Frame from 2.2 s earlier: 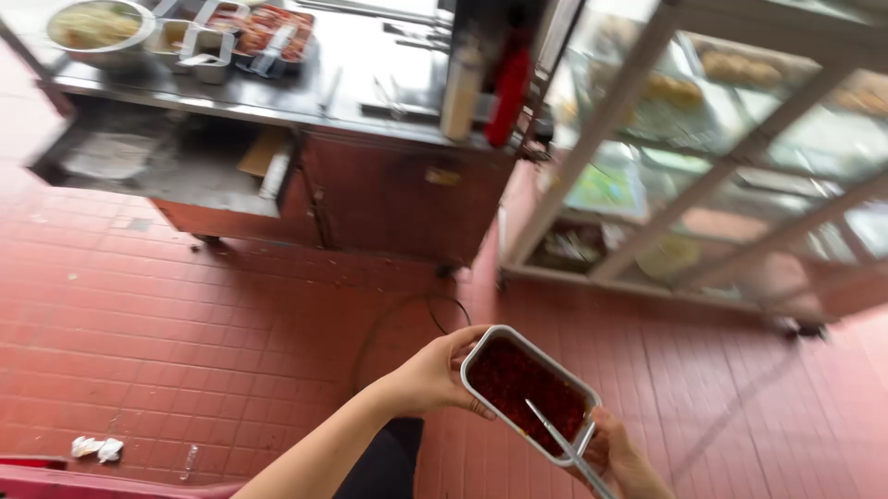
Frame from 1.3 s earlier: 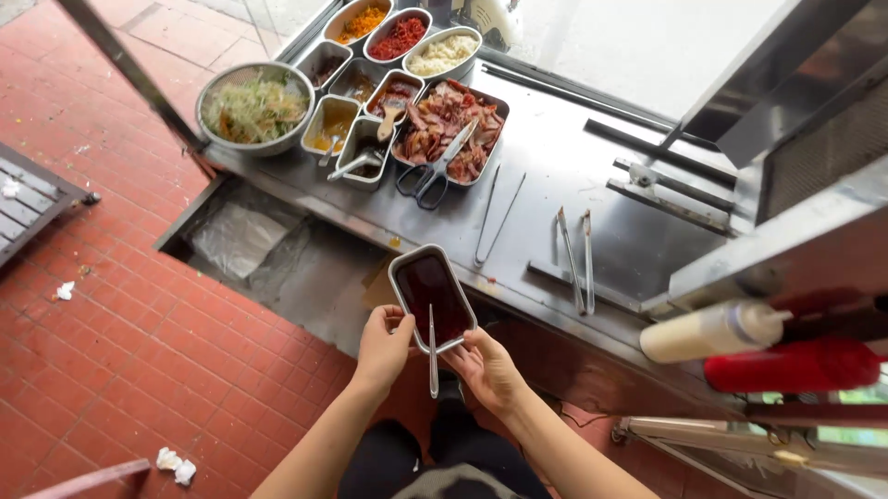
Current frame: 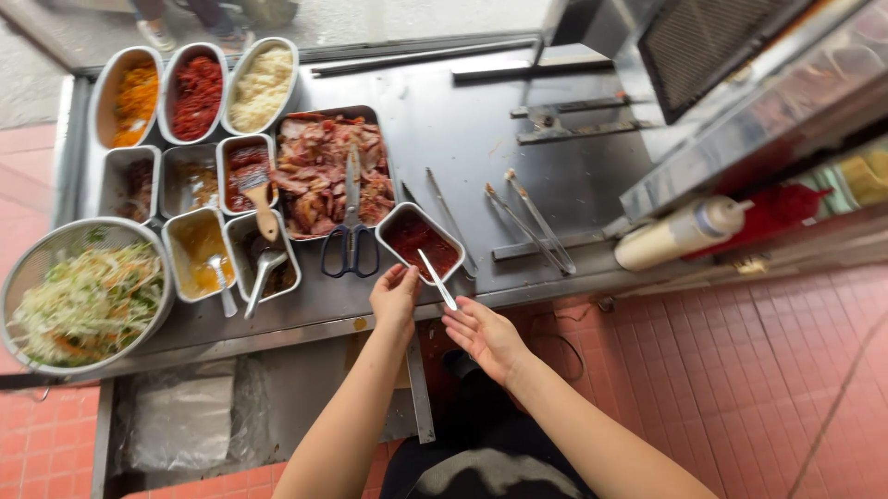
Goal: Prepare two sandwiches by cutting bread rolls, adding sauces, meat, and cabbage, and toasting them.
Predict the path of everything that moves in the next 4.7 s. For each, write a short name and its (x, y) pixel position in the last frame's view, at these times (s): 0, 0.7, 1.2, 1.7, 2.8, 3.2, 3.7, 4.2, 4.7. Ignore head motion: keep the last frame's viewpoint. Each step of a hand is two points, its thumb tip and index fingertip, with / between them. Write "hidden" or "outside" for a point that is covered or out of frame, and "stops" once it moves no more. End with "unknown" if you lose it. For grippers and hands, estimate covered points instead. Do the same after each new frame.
rectangular metal tub of chili sauce: (419, 244) (388, 239) stops
long thin metal spoon: (436, 279) (409, 265) stops
golden bread roll: hidden hidden hidden hidden hidden outside outside (792, 360) (510, 482)
left hand: (413, 268)/(403, 265) (413, 273)/(410, 262) (610, 331)/(590, 313) outside outside/(886, 339) outside outside (770, 344)/(781, 316) (473, 485)/(493, 437)
right hand: (470, 304)/(458, 298) (636, 369)/(622, 356) outside outside outside outside outside unknown

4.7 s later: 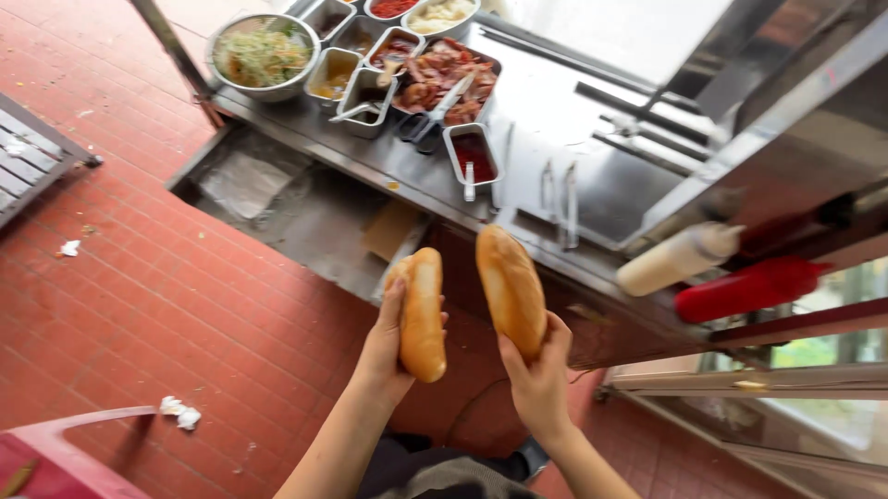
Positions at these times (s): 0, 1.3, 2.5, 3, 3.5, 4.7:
golden bread roll: (420, 315) (188, 112) (373, 77) (473, 184) (516, 267) (495, 185)
golden bread roll: (511, 291) (272, 61) stops
blue-handled scissors: (434, 115) (393, 84) (255, 134) (381, 269) (452, 326) (514, 287)
left hand: (397, 282)/(431, 286) (167, 78)/(216, 104) (349, 35)/(394, 68) (462, 142)/(492, 182) (508, 242)/(532, 241) (501, 141)/(517, 180)
right hand: (508, 340)/(538, 312) (386, 124)/(394, 116) (240, 182)/(290, 186) (375, 292)/(360, 304) (448, 354)/(415, 335) (501, 294)/(466, 304)

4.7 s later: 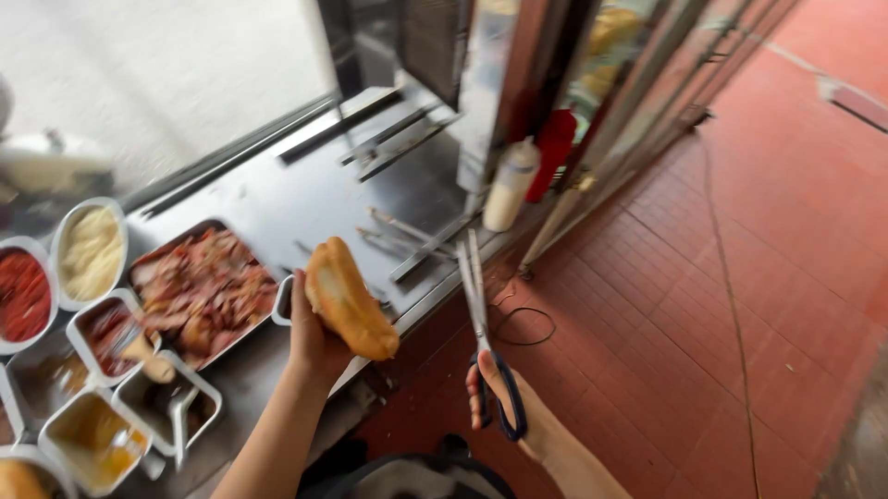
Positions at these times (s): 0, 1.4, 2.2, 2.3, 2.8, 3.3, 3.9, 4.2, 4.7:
long thin metal spoon: (317, 335) (317, 335) (317, 335) (317, 335) (317, 335) (317, 335) (316, 301) (303, 310) (326, 315)
golden bread roll: (350, 299) (252, 398) (296, 337) (290, 338) (273, 358) (224, 407) (260, 394) (251, 372) (246, 349)
blue-handled scissors: (483, 340) (350, 270) stops
left hand: (307, 274)/(354, 273) (251, 396)/(240, 366) (253, 378)/(257, 334) (257, 374)/(262, 339) (257, 407)/(259, 367) (206, 420)/(207, 406) (247, 415)/(248, 399) (238, 387)/(256, 367) (236, 364)/(254, 344)
right hand: (483, 354)/(471, 390) (238, 436)/(259, 339) (310, 309)/(310, 316) (302, 316)/(301, 319) (302, 336)/(289, 341) (334, 318)/(336, 305) (332, 293)/(329, 294) (335, 317)/(326, 306) (350, 305)/(343, 310)

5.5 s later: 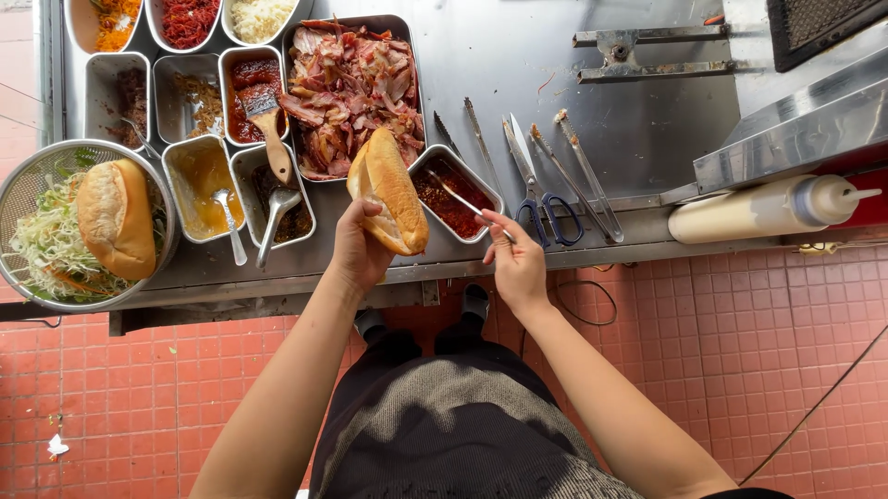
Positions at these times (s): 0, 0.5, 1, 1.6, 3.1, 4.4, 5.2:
long thin metal spoon: (466, 204) (471, 216) (478, 212) (497, 206) (459, 187) (468, 220) (497, 215)
golden bread roll: (388, 191) (388, 191) (377, 222) (407, 203) (411, 199) (387, 204) (369, 219)
left hand: (375, 204)/(392, 187) (375, 204)/(391, 188) (382, 225)/(341, 197) (408, 202)/(356, 174) (404, 235)/(353, 179) (364, 221)/(336, 181) (359, 242)/(314, 208)
right hand: (496, 225)/(485, 212) (504, 221)/(486, 218) (532, 232)/(512, 227) (553, 227)/(532, 222) (516, 202)/(491, 200) (530, 228)/(505, 225) (538, 230)/(523, 224)

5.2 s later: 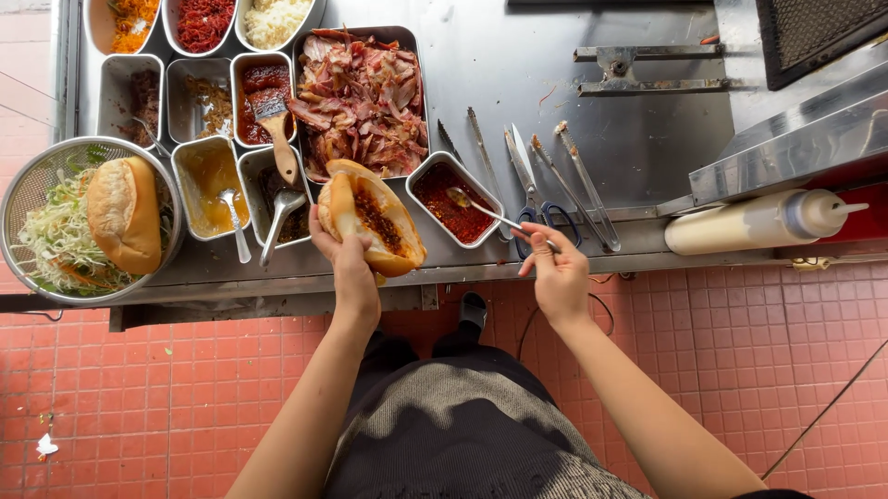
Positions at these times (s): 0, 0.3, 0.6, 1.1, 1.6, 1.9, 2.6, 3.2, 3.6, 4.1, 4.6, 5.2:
long thin metal spoon: (497, 218) (473, 224) (472, 223) (499, 209) (473, 190) (486, 248) (473, 231) (480, 216) (493, 241) stops
golden bread roll: (370, 218) (389, 237) (387, 233) (407, 203) (422, 200) (408, 197) (394, 187) (367, 224) (354, 251) (357, 242) (241, 197) (264, 172)
metal tongs: (577, 187) (577, 187) (577, 187) (577, 187) (577, 187) (577, 187) (577, 187) (577, 187) (577, 187) (575, 175) (353, 143) (318, 130)
left hand: (360, 240)/(317, 206) (377, 245)/(338, 222) (376, 243)/(336, 219) (397, 212)/(355, 185) (411, 217)/(368, 177) (396, 214)/(359, 172) (388, 220)/(339, 168) (341, 241)/(328, 195) (328, 276)/(319, 230) (334, 269)/(312, 222) (206, 221)/(205, 171) (229, 184)/(234, 139)
right hand: (537, 233)/(522, 227) (520, 237)/(503, 235) (521, 238)/(503, 236) (558, 229)/(537, 226) (520, 214)/(503, 207) (542, 252)/(523, 247) (532, 241)/(510, 239) (521, 246)/(512, 234) (565, 227)/(576, 211) (574, 227)/(592, 202) (398, 186)/(417, 158) (384, 182)/(396, 158)

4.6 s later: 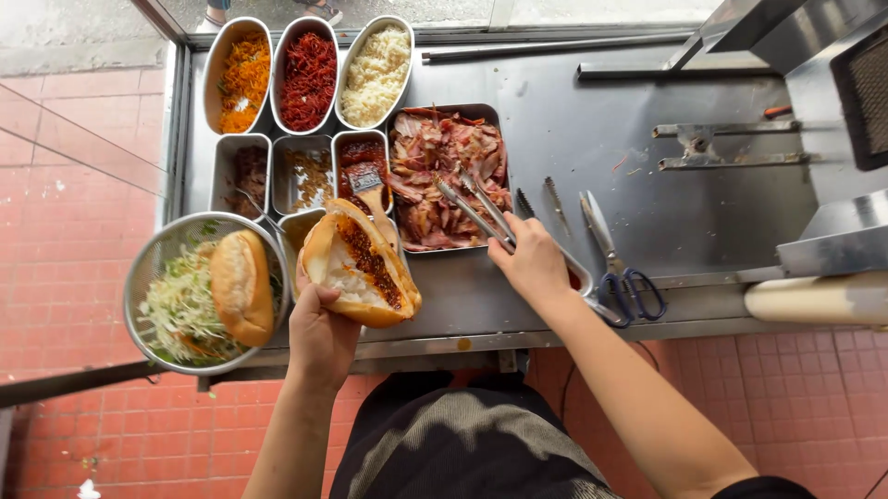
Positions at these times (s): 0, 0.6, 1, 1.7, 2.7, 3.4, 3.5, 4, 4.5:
golden bread roll: (361, 263) (377, 237) (410, 200) (420, 218) (395, 208) (403, 224) (405, 224) (423, 220) (413, 218)
metal tongs: (479, 212) (461, 205) (464, 226) (488, 204) (487, 252) (503, 186) (506, 185) (514, 181) (513, 210)
portion of sliced meat: hidden (438, 169) (412, 167) (422, 199) (400, 205) (407, 220) (410, 220) (427, 217) (419, 214)
left hand: (334, 291)/(324, 239) (350, 252)/(344, 204) (401, 214)/(372, 189) (407, 237)/(382, 203) (384, 239)/(354, 197) (390, 238)/(367, 212) (391, 239)/(369, 212) (409, 235)/(385, 207) (403, 237)/(381, 204)
right hand: (495, 242)/(509, 215) (490, 242)/(498, 218) (505, 270)/(508, 237) (508, 252)/(513, 218) (517, 296)/(516, 260) (515, 220)/(530, 199) (520, 221)/(529, 200) (525, 213)/(536, 194) (541, 254)/(543, 226)

